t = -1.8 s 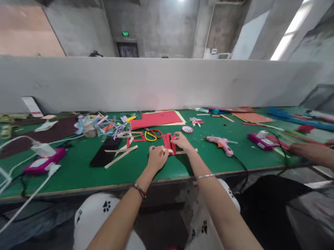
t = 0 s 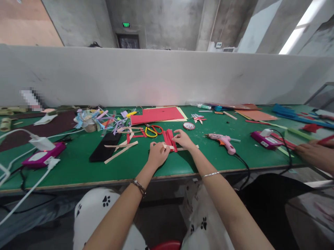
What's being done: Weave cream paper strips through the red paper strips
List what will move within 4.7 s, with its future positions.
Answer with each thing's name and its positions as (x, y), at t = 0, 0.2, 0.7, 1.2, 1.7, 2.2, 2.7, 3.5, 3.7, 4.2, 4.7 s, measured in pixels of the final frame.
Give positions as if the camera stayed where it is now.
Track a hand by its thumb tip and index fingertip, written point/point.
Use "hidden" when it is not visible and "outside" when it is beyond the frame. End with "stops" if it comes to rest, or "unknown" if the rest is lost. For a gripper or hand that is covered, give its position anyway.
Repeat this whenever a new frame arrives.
left hand: (167, 146)/(168, 152) (166, 146)/(168, 152) (166, 146)/(168, 152) (167, 146)/(168, 152) (171, 151)/(170, 154) (174, 155)/(173, 152) (175, 157)/(175, 151) stops
right hand: (172, 140)/(173, 134) (174, 140)/(173, 134) (173, 142)/(172, 136) (173, 142)/(172, 135) (172, 137)/(171, 133) (173, 134)/(173, 130) (170, 133)/(170, 128) (171, 138)/(167, 136) (171, 138)/(167, 135) (169, 136)/(166, 132) (164, 134)/(163, 132)

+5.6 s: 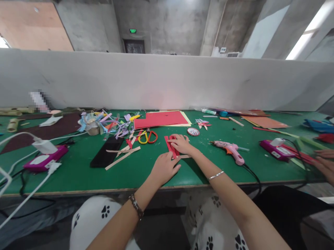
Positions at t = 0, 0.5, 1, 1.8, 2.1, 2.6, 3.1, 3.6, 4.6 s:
long cream paper strip: (123, 158) (123, 158) (123, 158) (123, 158) (123, 158) (129, 148) (150, 171) (167, 153) (193, 129)
left hand: (179, 165)/(179, 158) (179, 164)/(179, 158) (178, 165)/(178, 157) (171, 158)/(167, 156) (156, 155)/(155, 152) (132, 140)/(133, 144) (162, 158)/(153, 171) (159, 156)/(153, 169) (164, 143)/(164, 134)
right hand: (171, 143)/(166, 143) (172, 144)/(169, 138) (174, 139)/(171, 134) (183, 157)/(181, 154) (184, 157)/(181, 155) (184, 158)/(180, 155) (174, 154)/(166, 139) (175, 154)/(177, 161) (194, 131)/(194, 135)

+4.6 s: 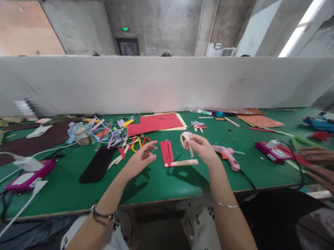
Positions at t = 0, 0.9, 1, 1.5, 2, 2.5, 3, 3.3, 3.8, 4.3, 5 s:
long cream paper strip: (185, 139) (174, 142) (175, 142) (205, 142) (208, 144) (206, 144) (197, 152) (193, 148) (207, 156) (196, 180) (165, 176)
left hand: (156, 155)/(157, 143) (161, 151)/(164, 156) (160, 153)/(163, 158) (158, 170)/(161, 162) (183, 181)/(174, 164) (186, 186)/(176, 167) (185, 184)/(176, 167) (178, 181)/(173, 163) (150, 157)/(156, 150) (154, 144)/(158, 143) (164, 151)/(168, 152)
right hand: (187, 141)/(187, 144) (190, 141)/(189, 144) (195, 139)/(192, 142) (209, 132)/(210, 137) (218, 133)/(215, 139) (213, 133)/(212, 139) (189, 137)/(191, 142) (190, 140)/(192, 144) (204, 142)/(205, 148) (203, 180)/(202, 188) (168, 179)/(166, 182)

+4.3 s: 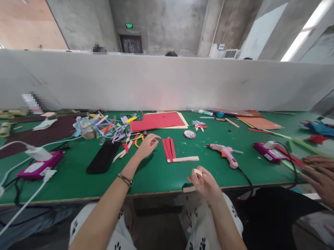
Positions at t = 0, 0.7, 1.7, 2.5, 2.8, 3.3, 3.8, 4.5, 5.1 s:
long cream paper strip: (197, 173) (167, 171) stops
left hand: (157, 141)/(161, 139) (166, 148)/(170, 148) (169, 141)/(168, 143) (166, 133)/(166, 132) (167, 162)/(171, 153) unknown
right hand: (204, 173)/(203, 181) (170, 173)/(168, 176) (170, 171)/(167, 174) stops

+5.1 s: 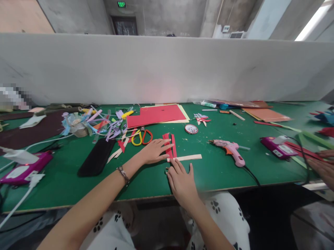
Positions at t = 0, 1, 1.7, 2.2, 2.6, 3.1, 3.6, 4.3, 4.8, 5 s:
long cream paper strip: (167, 170) (169, 170) (168, 171) (160, 178) (147, 172) (153, 169) (154, 171) (156, 180) (154, 179) (155, 177)
left hand: (169, 157)/(173, 147) (172, 159)/(177, 158) (166, 172)/(173, 163) (164, 180)/(163, 177) (127, 162)/(129, 160) (88, 164)/(84, 154) (89, 151)/(84, 147) (155, 178)/(152, 184) (153, 181)/(154, 177) (157, 180)/(161, 174)
right hand: (169, 172)/(166, 173) (171, 172)/(170, 174) (173, 173)/(171, 177) (161, 179)/(158, 186) (161, 177)/(161, 185) (165, 177)/(166, 184) (166, 179)/(167, 186) (157, 182)/(159, 189) (161, 180)/(163, 187) (161, 178)/(162, 184)

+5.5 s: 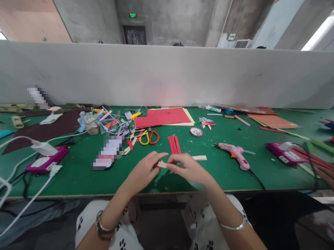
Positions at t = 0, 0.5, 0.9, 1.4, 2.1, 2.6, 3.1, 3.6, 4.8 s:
long cream paper strip: (163, 165) (171, 159) (175, 157) (177, 158) (170, 152) (173, 160) (179, 147) (197, 137) (183, 129)
left hand: (160, 163)/(168, 156) (172, 157)/(174, 159) (174, 160)/(176, 161) (170, 152)/(170, 151) (157, 145)/(158, 143) (169, 161)/(173, 157) (168, 151)/(166, 155) (163, 124)/(165, 126) (143, 137)/(142, 140)
right hand: (167, 166)/(169, 172) (173, 158)/(175, 160) (179, 159)/(181, 163) (186, 156)/(185, 160) (194, 145)/(189, 141) (179, 161)/(180, 164) (195, 145)/(190, 149) (205, 136)/(200, 136) (198, 137)/(194, 141)

